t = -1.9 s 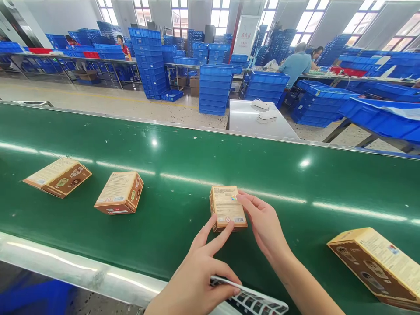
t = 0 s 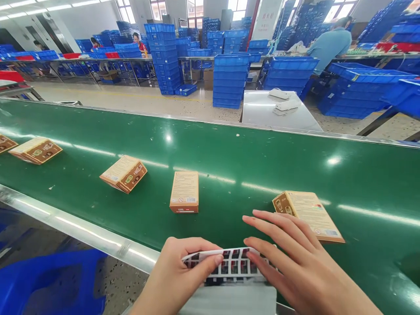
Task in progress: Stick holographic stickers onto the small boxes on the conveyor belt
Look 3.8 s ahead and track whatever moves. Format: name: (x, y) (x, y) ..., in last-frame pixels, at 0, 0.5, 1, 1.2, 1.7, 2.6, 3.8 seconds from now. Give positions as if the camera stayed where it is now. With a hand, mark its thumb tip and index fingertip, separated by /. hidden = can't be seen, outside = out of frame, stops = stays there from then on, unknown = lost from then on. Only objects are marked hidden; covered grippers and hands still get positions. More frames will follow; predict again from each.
white sheet of holographic stickers: (231, 276) (224, 289) (237, 284) (244, 288) (256, 290) (219, 264) (238, 268)
small holographic sticker: hidden (243, 197) (227, 189) (234, 190) (248, 194) stops
left hand: (220, 253)/(224, 263) (210, 273)/(215, 276) (219, 270)/(228, 278) (226, 275)/(236, 280) (239, 278)/(249, 285) (206, 237)/(208, 250) (224, 252)/(231, 259)
right hand: (258, 249)/(248, 248) (249, 203)/(242, 204) (230, 186)/(228, 190) (235, 188)/(234, 194) (258, 185)/(259, 188) (265, 243)/(255, 245) (229, 183)/(230, 190)

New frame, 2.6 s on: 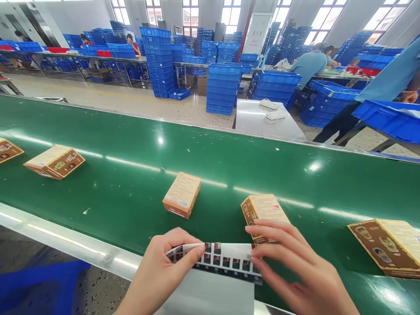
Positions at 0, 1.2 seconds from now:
white sheet of holographic stickers: (217, 271) (234, 275)
left hand: (204, 244)/(206, 258) (220, 259)/(228, 266)
right hand: (262, 248)/(252, 250) (226, 189)/(226, 195)

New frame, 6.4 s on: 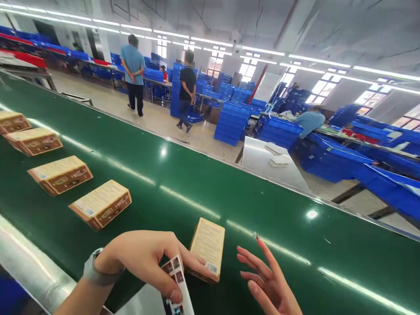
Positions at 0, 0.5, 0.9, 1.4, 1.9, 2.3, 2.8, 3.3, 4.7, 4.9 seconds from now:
white sheet of holographic stickers: (175, 289) (196, 308) (196, 313) outside outside outside outside outside outside outside
small cream and brown box: (207, 248) (227, 251) (231, 255) (235, 253) (233, 251) (230, 250) (228, 249) (224, 249) (213, 249) (212, 249)
small holographic sticker: hidden (251, 234) (243, 249) (254, 248) (247, 247) (242, 246) (240, 245) (240, 247) hidden hidden
left hand: outside/(216, 292) outside outside outside outside outside outside outside outside/(223, 314) outside/(221, 313)

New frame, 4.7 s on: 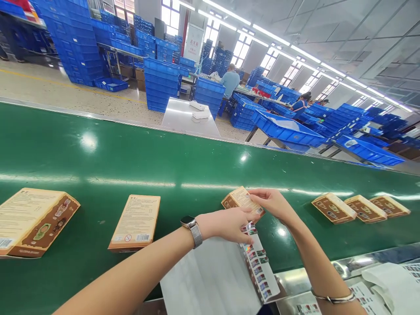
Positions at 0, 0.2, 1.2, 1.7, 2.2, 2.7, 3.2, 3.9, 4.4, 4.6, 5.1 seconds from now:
white sheet of holographic stickers: (233, 271) (229, 272) (223, 275) (231, 277) (259, 272) (194, 261) (205, 279) (195, 281) (145, 270) (123, 270) (209, 275)
small cream and brown box: (241, 202) (242, 202) (247, 204) (251, 201) (326, 213) stops
left hand: (255, 245)/(266, 229) (253, 245)/(265, 230) (253, 243)/(261, 230) (263, 243)/(264, 234) (251, 253)/(247, 271) (194, 248)/(185, 272) (207, 272)/(182, 281) (198, 268)/(187, 286) (146, 250)/(134, 276) (131, 253)/(125, 274) (210, 266)/(209, 277)
right hand: (248, 198)/(243, 196) (249, 199)/(243, 196) (250, 199)/(245, 196) (253, 195)/(253, 197) (294, 202)/(288, 213) (219, 249)/(209, 252) (223, 209)/(222, 213) (225, 207)/(233, 204) (180, 258)/(166, 254) (162, 262)/(148, 265) (241, 208)/(237, 206)

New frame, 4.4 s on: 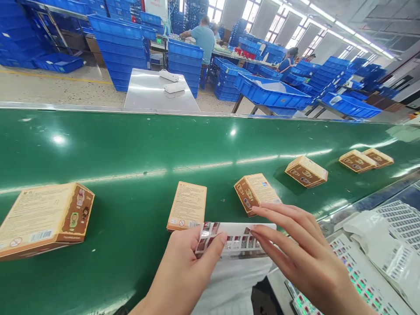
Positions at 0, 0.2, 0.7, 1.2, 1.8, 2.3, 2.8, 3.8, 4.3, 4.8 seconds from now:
white sheet of holographic stickers: (233, 249) (210, 255) (286, 238) (281, 235) (262, 241) (216, 252) (189, 269) (122, 305) outside outside
small holographic sticker: hidden hidden (276, 169) (269, 177) (269, 181) (269, 181) (269, 181) hidden hidden hidden
small holographic sticker: hidden hidden hidden hidden hidden hidden hidden hidden (62, 221) (73, 215)
left hand: (226, 232)/(221, 258) (214, 238)/(210, 257) (287, 231)/(283, 240) (278, 222)/(275, 235) (254, 221)/(244, 237) (221, 230)/(207, 251) (189, 242)/(201, 238) (140, 257)/(113, 288) (33, 312)/(74, 281) (20, 310)/(56, 289)
right hand: (262, 230)/(250, 230) (249, 238)/(240, 244) (284, 173)/(274, 173) (272, 174)/(268, 178) (274, 176)/(271, 173) (223, 227)/(216, 235) (192, 182)/(192, 186) (122, 253)/(109, 258) (57, 224)/(71, 227) (57, 215)/(84, 217)

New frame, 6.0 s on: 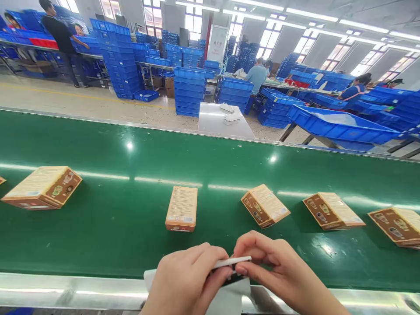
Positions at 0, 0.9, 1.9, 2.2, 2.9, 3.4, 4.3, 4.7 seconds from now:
white sheet of holographic stickers: (230, 276) (185, 285) (189, 285) (163, 274) (109, 273) (72, 277) (115, 269) (104, 266)
small holographic sticker: hidden (201, 189) (201, 200) (191, 202) (146, 208) (146, 208) (146, 208) hidden
small holographic sticker: hidden hidden hidden hidden (130, 243) (104, 177) (131, 192) hidden
left hand: (225, 264)/(226, 265) (185, 269)/(183, 281) (195, 274)/(186, 282) (166, 256)/(163, 269) (110, 257)/(105, 266) (84, 250)/(80, 258) (119, 258)/(113, 264) (109, 249)/(110, 255)
right hand: (233, 266)/(235, 263) (217, 201)/(216, 193) (210, 195)/(222, 192) (188, 219)/(189, 210) (139, 232)/(135, 238) (100, 181)/(111, 179) (128, 187)/(141, 186) (111, 209)/(114, 204)

